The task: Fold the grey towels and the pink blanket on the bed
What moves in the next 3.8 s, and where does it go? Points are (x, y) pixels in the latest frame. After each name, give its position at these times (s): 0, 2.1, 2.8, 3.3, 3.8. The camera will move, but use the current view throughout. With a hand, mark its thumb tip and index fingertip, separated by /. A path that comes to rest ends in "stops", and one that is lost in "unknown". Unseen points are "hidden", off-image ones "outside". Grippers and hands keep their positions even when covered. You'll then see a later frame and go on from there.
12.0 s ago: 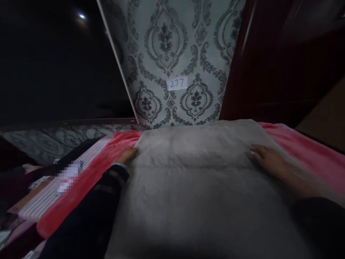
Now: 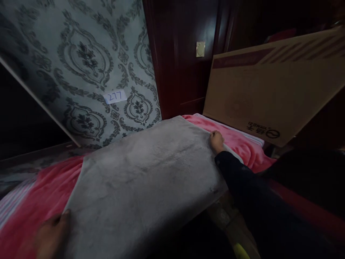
grey towel with embroidered motif: (148, 176) (158, 180) (160, 178) (156, 181) (159, 190)
left hand: (71, 215)/(70, 218) (65, 214)/(66, 213) (73, 227)/(74, 220) (60, 228)/(63, 228) outside
right hand: (211, 135)/(209, 135) (217, 140)/(212, 138) (217, 145)/(213, 144) (219, 141)/(217, 144) (234, 138)/(234, 139)

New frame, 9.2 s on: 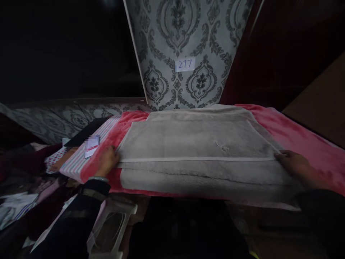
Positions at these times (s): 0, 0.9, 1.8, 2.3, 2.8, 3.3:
grey towel with embroidered motif: (191, 140) (197, 141) (189, 145) (175, 137) (178, 135) (178, 136)
left hand: (118, 154)/(116, 151) (119, 150)/(113, 156) (120, 151)/(116, 156) (186, 164)/(189, 162) (187, 166)/(187, 166) (186, 164)/(189, 162)

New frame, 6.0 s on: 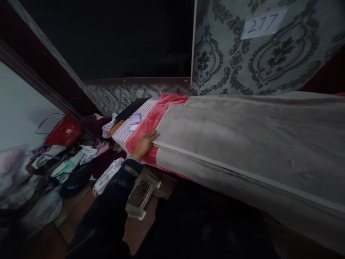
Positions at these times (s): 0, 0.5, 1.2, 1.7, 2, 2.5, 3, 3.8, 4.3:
grey towel with embroidered motif: (237, 137) (251, 141) (242, 135) (227, 134) (225, 134) (220, 136) (215, 138) (234, 137) (238, 139)
left hand: (148, 142)/(158, 135) (167, 131)/(174, 125) (213, 160)/(220, 152) (211, 149)/(214, 151) (201, 150)/(200, 137) (183, 143)/(180, 131) (184, 146)/(180, 133) (168, 144)/(165, 137) (257, 129)/(264, 124)

